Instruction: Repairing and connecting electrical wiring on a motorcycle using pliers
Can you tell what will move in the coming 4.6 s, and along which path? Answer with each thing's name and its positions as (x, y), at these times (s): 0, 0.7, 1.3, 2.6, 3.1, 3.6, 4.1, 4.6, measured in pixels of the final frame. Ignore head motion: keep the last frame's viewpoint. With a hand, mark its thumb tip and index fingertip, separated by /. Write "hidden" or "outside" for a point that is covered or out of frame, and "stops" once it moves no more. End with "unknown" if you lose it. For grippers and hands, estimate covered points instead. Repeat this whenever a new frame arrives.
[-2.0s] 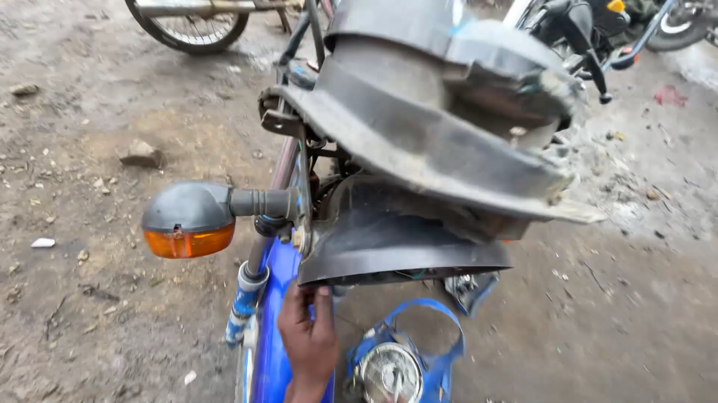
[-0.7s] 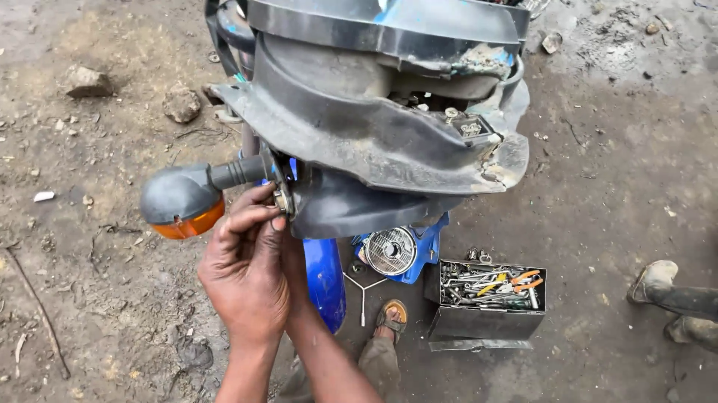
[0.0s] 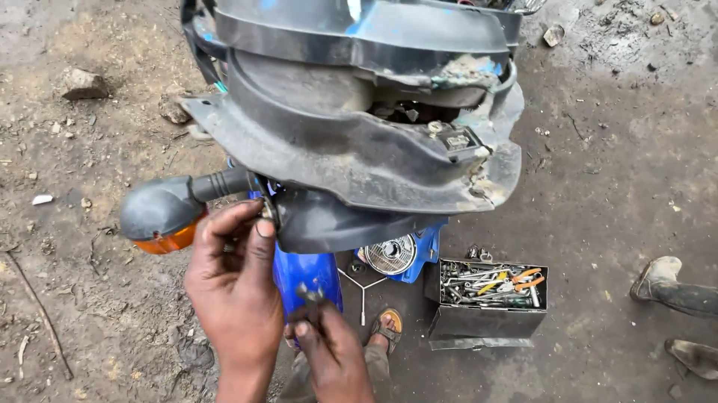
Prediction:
silver combination wrench: (307, 298) (306, 282) (304, 264) (287, 257) (285, 255) (280, 253) (284, 254) (285, 258)
left hand: (263, 224)/(251, 211) (256, 210)/(244, 208) (250, 210)/(246, 206) (250, 217)/(238, 206) (254, 219)/(240, 206) (246, 221)/(232, 210) (247, 215)/(234, 205) (251, 220)/(239, 214)
right hand: (302, 321)/(290, 321) (295, 219)/(307, 233) (295, 207)/(306, 221) (285, 204)/(294, 217) (287, 199)/(294, 212) (284, 201)/(291, 213) (290, 200)/(294, 213) (290, 203)/(292, 215)

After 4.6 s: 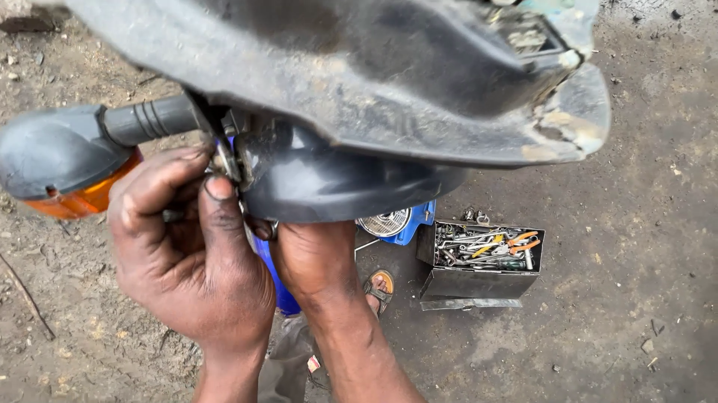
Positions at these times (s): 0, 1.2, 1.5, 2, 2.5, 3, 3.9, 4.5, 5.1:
silver combination wrench: (264, 229) (260, 241) (266, 243) (285, 245) (285, 246) (291, 247) stops
brass-coloured bolt: (217, 162) hidden hidden hidden hidden hidden hidden (227, 178) hidden
left hand: (208, 176)/(190, 167) (212, 176)/(185, 163) (212, 176)/(195, 165) (220, 186)/(204, 166) (212, 183)/(196, 156) (225, 185)/(203, 159) (208, 162)/(191, 155) (210, 189)/(189, 175) (200, 153)/(179, 126)
right hand: (267, 152)/(272, 170) (283, 173)/(281, 195) (277, 180)/(279, 195) (280, 180)/(284, 190) (284, 179)/(283, 183) (285, 179)/(283, 185) (287, 185)/(286, 202) (282, 190)/(287, 212) (283, 187)/(283, 189)

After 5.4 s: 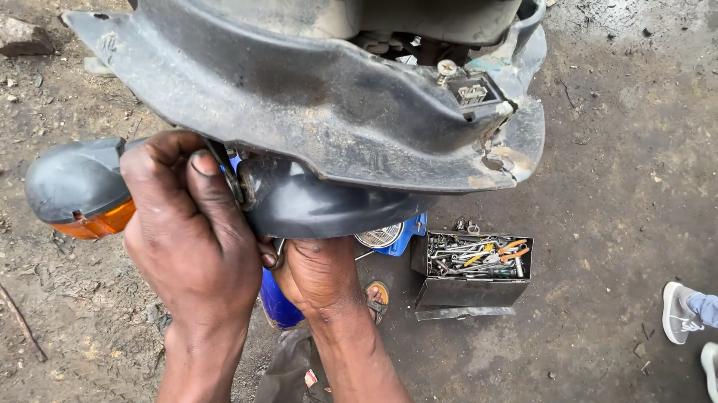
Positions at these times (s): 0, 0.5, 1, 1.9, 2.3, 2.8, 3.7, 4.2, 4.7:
black headlight housing: (325, 205) (325, 205) (325, 205) (325, 205) (325, 205) (325, 205) (325, 205) (325, 205) (317, 174)
silver combination wrench: (279, 251) (281, 251) (282, 249) (277, 245) (273, 237) (282, 223) (273, 239) (279, 246) (295, 255)
brass-coloured bolt: hidden hidden hidden hidden hidden hidden hidden (199, 160) (215, 162)
left hand: (195, 160)/(188, 148) (201, 165)/(194, 156) (202, 165)/(187, 145) (203, 181)/(199, 156) (186, 147)/(177, 138) (181, 141)/(184, 126) (189, 157)/(183, 138) (191, 177)/(189, 155) (225, 177)/(194, 170)
right hand: (274, 190)/(268, 181) (273, 194)/(271, 201) (276, 192)/(266, 192) (275, 179)/(257, 174) (268, 175)/(258, 169) (312, 154)/(301, 152) (254, 165)/(252, 167) (259, 218)/(257, 190) (240, 202)/(239, 188)

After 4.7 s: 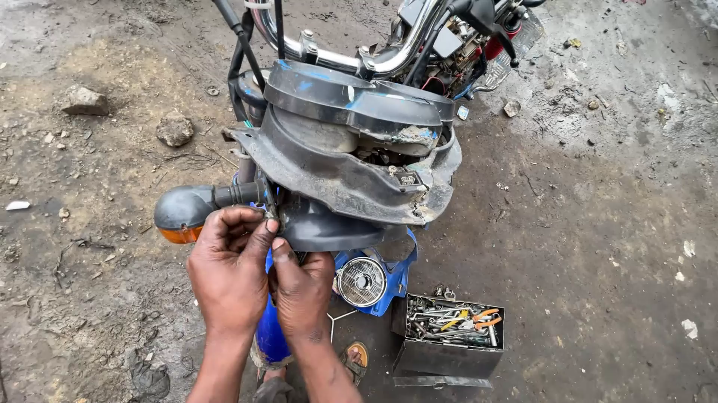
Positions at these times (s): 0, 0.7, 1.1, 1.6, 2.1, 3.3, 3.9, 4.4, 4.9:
black headlight housing: (325, 227) (344, 242) (342, 248) (347, 254) (318, 261) (331, 260) (323, 255) (355, 349) (358, 344)
silver combination wrench: (302, 283) (314, 294) (345, 291) (381, 288) (350, 314) (328, 229) (357, 241) (384, 317) (387, 345)
brass-coloured bolt: (267, 215) (249, 230) hidden hidden hidden hidden hidden hidden hidden
left hand: (271, 224)/(255, 218) (252, 240)/(233, 240) (290, 257)/(275, 238) (288, 244)/(292, 234) (294, 263)/(267, 241) (349, 277)/(335, 270) (325, 288)/(319, 274) (361, 366)/(354, 362) (334, 358)/(330, 351)
right hand: (276, 241)/(274, 233) (293, 275)/(292, 284) (301, 288)/(306, 304) (376, 265)/(363, 283) (366, 288)/(350, 293) (339, 240)/(343, 235) (347, 249)/(357, 251) (373, 328)/(370, 332) (366, 343)/(373, 351)

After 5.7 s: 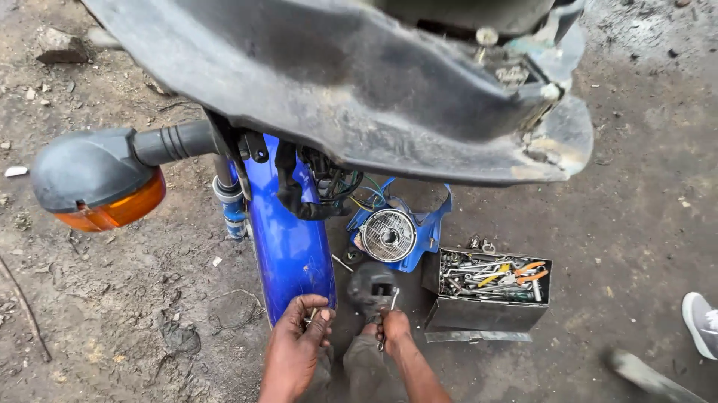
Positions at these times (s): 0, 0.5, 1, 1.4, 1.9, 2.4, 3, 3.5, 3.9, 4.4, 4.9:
silver combination wrench: (389, 313) (386, 316) (380, 316) (385, 321) (389, 324) (388, 322) (389, 330) (396, 334) (384, 325) (378, 323) (379, 349)
brass-coloured bolt: (314, 317) (343, 317) (359, 318) (360, 321) (361, 327) (357, 325) (363, 342) (361, 339) (363, 340) (366, 343) (364, 351)
left hand: (327, 312)/(328, 304) (342, 323)/(349, 299) (353, 320)/(355, 320) (354, 324)/(354, 325) (351, 324)/(352, 324) (347, 322)/(348, 324) (353, 337)/(354, 334) (348, 332)/(351, 331) (356, 336)/(357, 339) (363, 339)/(364, 344) (374, 354)/(370, 348)
right hand: (383, 315)/(378, 307) (375, 309)/(369, 307) (361, 318)/(355, 311) (366, 321)/(355, 316) (368, 326)/(361, 320) (364, 324)/(360, 318) (374, 325)/(372, 329) (370, 341)/(365, 330) (369, 331)/(367, 343) (373, 328)/(375, 357) (383, 319)/(368, 337)

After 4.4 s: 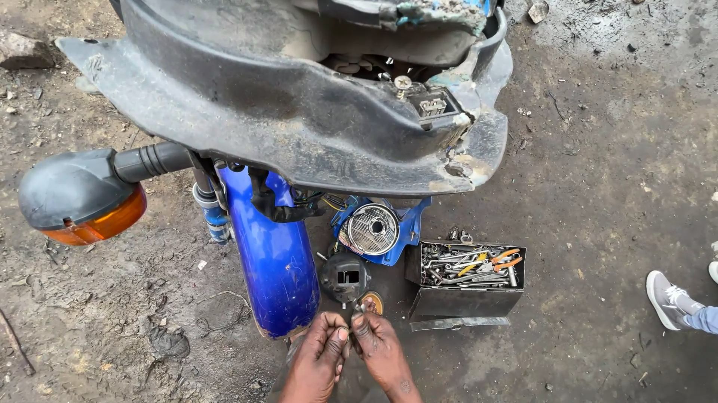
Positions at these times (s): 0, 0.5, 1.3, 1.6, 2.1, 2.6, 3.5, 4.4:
silver combination wrench: (359, 313) (362, 338) hidden hidden hidden hidden hidden hidden
left hand: (345, 329)/(347, 333) (357, 342)/(353, 337) (308, 281)/(303, 263) (307, 274)/(306, 265) (309, 271)/(306, 263) (309, 267)/(300, 262) (393, 298)/(396, 295) (407, 311)/(407, 304)
right hand: (354, 318)/(357, 345) (365, 309)/(351, 327) (348, 251)/(350, 248) (358, 280)/(359, 276) (416, 289)/(425, 281) (421, 280)/(424, 278) (432, 341)/(430, 336) (421, 317)/(422, 322)

